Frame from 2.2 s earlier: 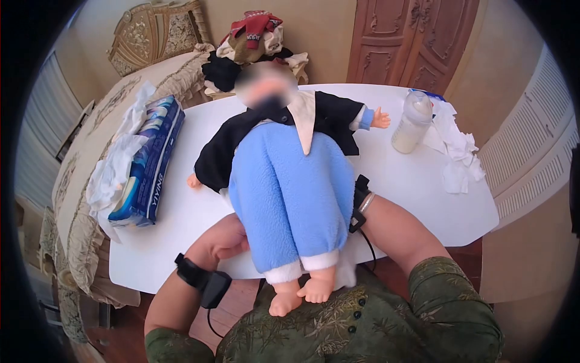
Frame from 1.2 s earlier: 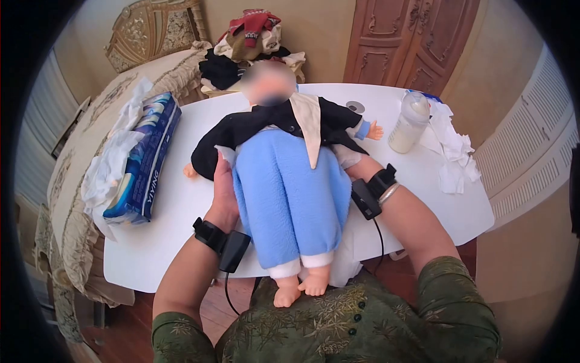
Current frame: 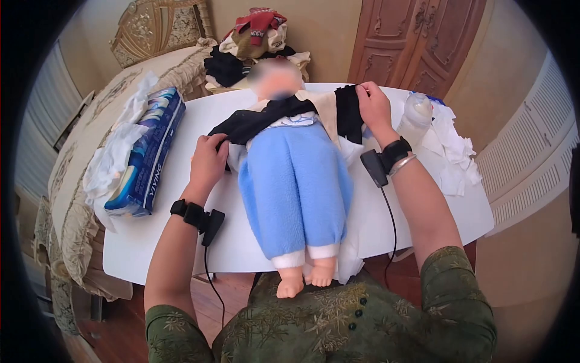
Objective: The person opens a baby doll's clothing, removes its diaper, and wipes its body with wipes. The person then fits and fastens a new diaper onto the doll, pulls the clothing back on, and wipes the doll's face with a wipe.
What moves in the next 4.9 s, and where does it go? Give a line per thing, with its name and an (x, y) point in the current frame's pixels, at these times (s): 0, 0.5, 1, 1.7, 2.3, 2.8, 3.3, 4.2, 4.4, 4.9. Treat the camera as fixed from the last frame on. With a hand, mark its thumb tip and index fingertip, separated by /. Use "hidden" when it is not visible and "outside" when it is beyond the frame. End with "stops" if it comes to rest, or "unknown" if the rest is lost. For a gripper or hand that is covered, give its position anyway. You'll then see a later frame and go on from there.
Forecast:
left hand: (226, 144)/(224, 137) (220, 134)/(215, 134) (223, 150)/(219, 142) (239, 129)/(242, 109) (243, 142)/(244, 117) (245, 170)/(240, 178) (229, 160)/(234, 169) (239, 165)/(233, 168) (234, 158)/(222, 154) (224, 160)/(225, 168)
right hand: (357, 86)/(359, 88) (358, 95)/(362, 97) (335, 100)/(338, 110) (310, 89)/(306, 81) (342, 101)/(344, 101) (343, 140)/(345, 151) (345, 130)/(344, 127) (346, 137)/(338, 139) (344, 139)/(335, 141) (351, 132)/(342, 134)

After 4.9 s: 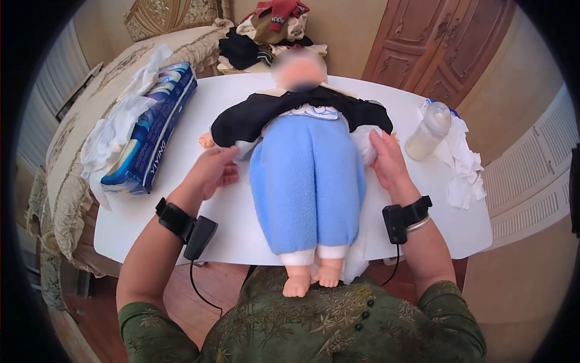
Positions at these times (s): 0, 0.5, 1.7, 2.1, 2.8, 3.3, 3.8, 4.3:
baby doll in blue outfit: (305, 147) (305, 147) (305, 147) (305, 147) (305, 147) (305, 147) (305, 147) (315, 168)
left hand: (237, 143)/(236, 152) (244, 149)/(244, 159) (335, 166)/(340, 151) (325, 159)/(329, 122) (319, 176)/(329, 146) (319, 167)/(321, 138) (320, 156)/(325, 146) (311, 193)/(326, 145)
right hand: (372, 132)/(362, 132) (374, 127)/(367, 133) (336, 118)/(337, 125) (323, 126)/(325, 129) (336, 180)/(321, 166) (328, 150)/(321, 134) (350, 174)/(337, 160) (353, 239)/(336, 239)

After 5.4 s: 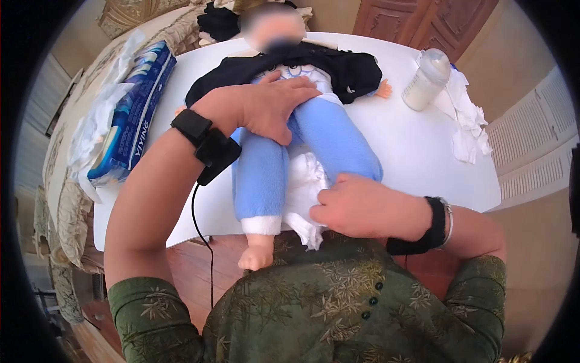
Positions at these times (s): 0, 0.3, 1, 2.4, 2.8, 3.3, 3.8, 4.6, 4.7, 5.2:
baby doll in blue outfit: (297, 118) (294, 115) (283, 104) stops
white disposable diaper: (305, 195) (345, 153) (283, 118) (295, 117) (304, 117) (311, 120) (306, 118) (271, 117) (269, 120) (279, 120)
left hand: (280, 137)/(317, 94) (278, 136)/(315, 93) (288, 150)/(311, 113) (241, 74)/(270, 77) (296, 86)/(319, 94) (320, 101)/(316, 103) (302, 88)/(296, 96) (199, 89)/(209, 95) (203, 106)/(211, 113) (257, 56)/(257, 45)
right hand: (336, 225)/(329, 214) (389, 149)/(372, 139) (297, 60)/(282, 68) (324, 90)/(330, 92) (323, 89)/(334, 90) (315, 95)/(328, 87) (313, 95)/(327, 87) (320, 96)/(331, 93) (319, 93)/(331, 93) (327, 89)/(326, 93)

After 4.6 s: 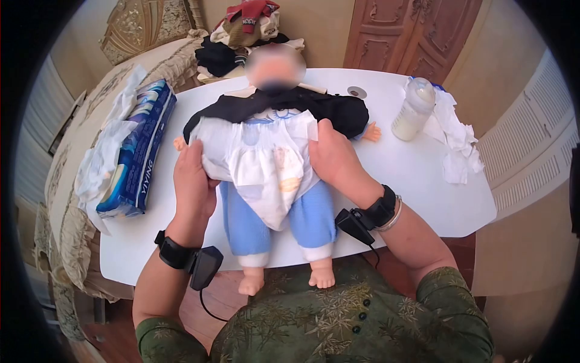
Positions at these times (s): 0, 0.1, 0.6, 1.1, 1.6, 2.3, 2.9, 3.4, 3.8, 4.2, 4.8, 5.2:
baby doll in blue outfit: (275, 150) (275, 150) (275, 150) (275, 150) (275, 150) (275, 150) (275, 150) (275, 150) (268, 143) (271, 134) (297, 144) (289, 155)
white disposable diaper: (267, 168) (266, 169) (272, 167) (287, 169) (286, 166) (273, 165) (261, 159) (256, 160) (261, 156) (258, 145) (307, 153) (296, 122)
left hand: (202, 139)/(211, 144) (206, 152)/(214, 159) (252, 110)/(252, 97) (322, 125)/(328, 112) (318, 136)/(328, 108) (299, 135)/(313, 107) (233, 134)/(215, 122) (212, 144)/(214, 148) (221, 153)/(237, 151) (225, 148)/(246, 147) (259, 151)/(272, 153) (258, 135)/(256, 147)
right hand: (312, 140)/(322, 136) (311, 137)/(322, 136) (318, 133)/(317, 135) (323, 131)/(318, 140) (328, 133)/(317, 137) (310, 151)/(309, 152) (304, 149)/(309, 148) (310, 147)/(312, 147) (303, 146)/(304, 145) (291, 142)/(278, 152) (348, 163)/(349, 156) (272, 161)/(271, 139)

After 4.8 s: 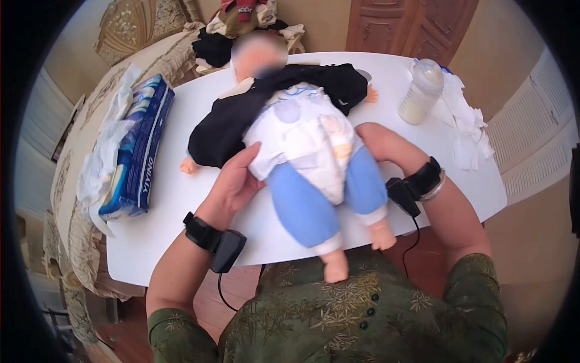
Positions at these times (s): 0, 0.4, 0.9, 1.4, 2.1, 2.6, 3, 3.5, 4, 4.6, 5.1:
baby doll in blue outfit: (299, 132) (270, 154) (257, 155) stops
black jacket with cream collar: (275, 82) (275, 82) (275, 82) (245, 106) (195, 127) stops
white disposable diaper: (310, 141) (294, 109) (311, 115) (283, 114) (286, 115) (293, 112) (298, 108) (312, 134) (310, 143) (302, 104) (310, 109)
left hand: (258, 142)/(272, 143) (254, 126)/(254, 138) (247, 116)/(250, 129) (241, 152)/(237, 135) (248, 149)/(249, 162) (248, 139)/(257, 145) (246, 148)/(250, 154) (267, 155)/(269, 142) (255, 148)/(261, 148) (236, 146)/(242, 153) (231, 148)/(232, 158)
right hand: (354, 149)/(354, 142) (270, 153)/(267, 129) (267, 133)/(263, 111) (287, 108)/(297, 115) (286, 114)/(300, 120) (291, 113)/(303, 121) (299, 108)/(311, 115) (241, 110)/(257, 118) (254, 133)/(257, 133) (274, 162)/(274, 149) (289, 159)/(291, 158)

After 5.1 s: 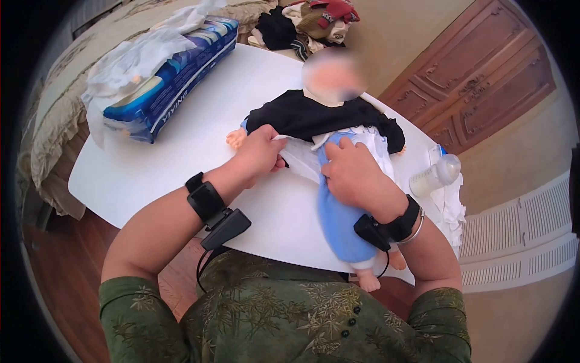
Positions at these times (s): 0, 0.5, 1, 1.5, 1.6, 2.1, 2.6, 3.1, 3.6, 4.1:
baby doll in blue outfit: (347, 165) (347, 165) (347, 165) (347, 165) (347, 165) (347, 165) (347, 165) (347, 165) (347, 165) (357, 147)
black jacket with cream collar: (322, 116) (322, 116) (322, 116) (322, 116) (322, 116) (322, 116) (322, 116) (322, 116) (373, 112) (326, 107)
white disposable diaper: (373, 150) (374, 150) (368, 143) (379, 142) (384, 151) (372, 153) (348, 156) (373, 162) (373, 163) (373, 154)
left hand: (286, 137)/(281, 145) (344, 128)/(339, 135) (344, 121)/(339, 128) (338, 118)/(332, 124) (343, 118)/(339, 124) (359, 135)/(358, 141) (359, 111)/(351, 128) (360, 119)/(348, 131) (338, 125)/(330, 127) (293, 138)/(301, 141)
right hand: (333, 177)/(333, 177) (336, 189)/(334, 179) (356, 175)/(358, 155) (381, 137)/(377, 140) (396, 133)/(385, 134) (390, 135)/(375, 132) (347, 134)/(340, 141) (316, 162)/(316, 161) (316, 175)/(315, 173) (330, 173)/(331, 169)

